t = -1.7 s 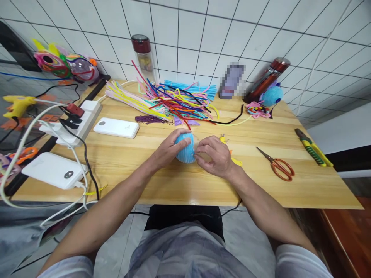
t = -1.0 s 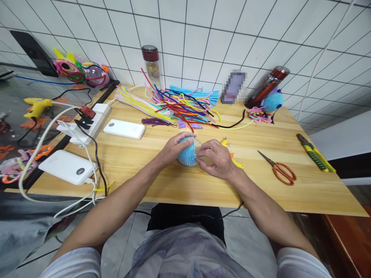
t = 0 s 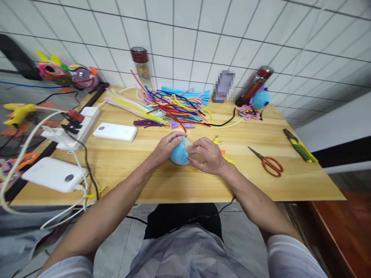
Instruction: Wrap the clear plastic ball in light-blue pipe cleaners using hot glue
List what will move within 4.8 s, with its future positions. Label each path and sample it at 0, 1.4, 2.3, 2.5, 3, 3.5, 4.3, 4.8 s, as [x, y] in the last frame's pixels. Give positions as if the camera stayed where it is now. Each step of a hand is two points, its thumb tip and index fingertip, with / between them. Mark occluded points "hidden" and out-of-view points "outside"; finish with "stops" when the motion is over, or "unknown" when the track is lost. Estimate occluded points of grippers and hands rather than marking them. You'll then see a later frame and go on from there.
clear plastic ball partly wrapped in light-blue pipe cleaners: [181, 151] hidden [181, 148] [180, 147] [182, 148] [182, 147] [186, 146] [187, 146]
orange-handled scissors: [267, 162] [281, 155] [301, 153] [305, 149] [295, 140] [274, 140] [273, 144] [273, 144]
right hand: [189, 156]/[190, 156] [268, 152]/[267, 154] [298, 158]/[280, 145] [306, 158]/[281, 143] [316, 148]/[272, 138] [267, 140]/[269, 140] [204, 146]/[201, 135] [195, 151]/[193, 139]

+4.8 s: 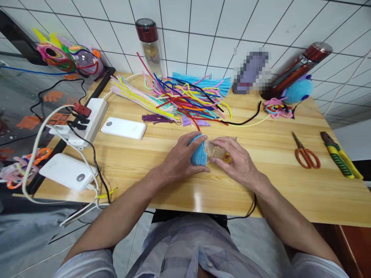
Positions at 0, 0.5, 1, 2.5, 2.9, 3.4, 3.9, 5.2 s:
left hand: [208, 172]/[208, 138] [206, 163]/[202, 134] [195, 140]/[194, 130] [203, 148]/[193, 132] [201, 147]/[192, 129] [199, 147]/[190, 129] [203, 157]/[197, 133] [169, 122]/[187, 127]
right hand: [210, 159]/[208, 144] [217, 153]/[220, 141] [213, 158]/[214, 141] [207, 165]/[207, 145] [217, 154]/[220, 135] [214, 155]/[215, 138] [212, 156]/[211, 141] [213, 154]/[210, 143]

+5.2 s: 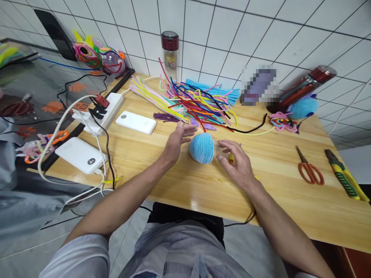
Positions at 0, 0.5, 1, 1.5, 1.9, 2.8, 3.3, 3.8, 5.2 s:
left hand: [181, 119]/[196, 127] [214, 162]/[210, 133] [211, 162]/[211, 140] [210, 163]/[212, 140] [211, 165]/[213, 140] [210, 166]/[212, 139] [209, 166]/[212, 139] [209, 165]/[212, 139] [208, 163]/[211, 139]
right hand: [218, 155]/[217, 144] [217, 156]/[217, 144] [218, 157]/[220, 149] [218, 157]/[222, 153] [268, 135]/[259, 150] [232, 105]/[231, 107] [232, 105]/[230, 107] [240, 100]/[238, 101] [232, 100]/[230, 102]

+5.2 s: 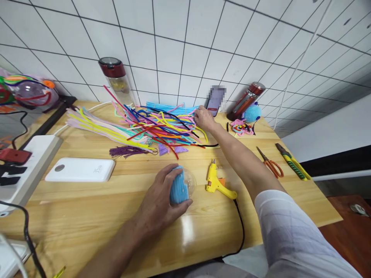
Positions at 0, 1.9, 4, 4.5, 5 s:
clear plastic ball partly wrapped in light-blue pipe cleaners: [182, 186] [182, 184] [161, 183] stops
light-blue pipe cleaner: hidden hidden [219, 122] [220, 124] [223, 130]
left hand: [185, 196]/[182, 171] [187, 199]/[182, 168] [188, 121]/[186, 121] [188, 104]/[186, 98] [145, 179]/[132, 162]
right hand: [196, 116]/[194, 117] [198, 117]/[196, 120] [235, 123]/[236, 126] unknown

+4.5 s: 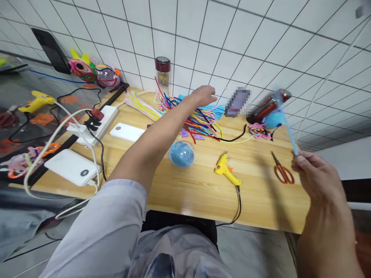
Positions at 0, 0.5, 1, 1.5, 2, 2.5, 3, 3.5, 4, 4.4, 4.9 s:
clear plastic ball partly wrapped in light-blue pipe cleaners: [182, 154] [182, 154] [184, 154] [197, 157] [199, 161] stops
light-blue pipe cleaner: [238, 120] [240, 117] [232, 109] [234, 126] [254, 126] [245, 130] [229, 133] stops
left hand: [214, 99]/[213, 95] [177, 141]/[168, 130] [186, 151]/[175, 139] [204, 164]/[192, 142] [202, 168]/[199, 147] [204, 172]/[203, 149] [205, 173]/[204, 150] [204, 173]/[204, 150] [205, 173]/[204, 150] [206, 174]/[204, 151] [202, 168]/[203, 151]

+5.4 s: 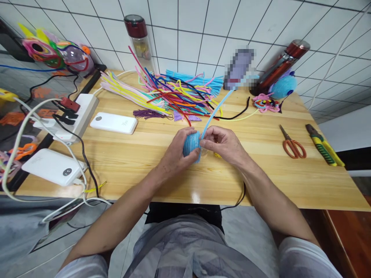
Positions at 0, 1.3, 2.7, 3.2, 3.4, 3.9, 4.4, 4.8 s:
light-blue pipe cleaner: [220, 104] [224, 109] [224, 108] [223, 109] [221, 107] [211, 117] [205, 121] [205, 121]
left hand: [198, 150]/[197, 133] [201, 157]/[198, 134] [201, 157]/[198, 134] [200, 154]/[198, 135] [198, 152]/[197, 134] stops
right hand: [196, 142]/[204, 142] [197, 142]/[205, 141] [198, 141]/[205, 140] [197, 141]/[206, 141] [197, 141]/[205, 140] [199, 138]/[200, 123] [196, 136]/[196, 130] [196, 137]/[195, 131]

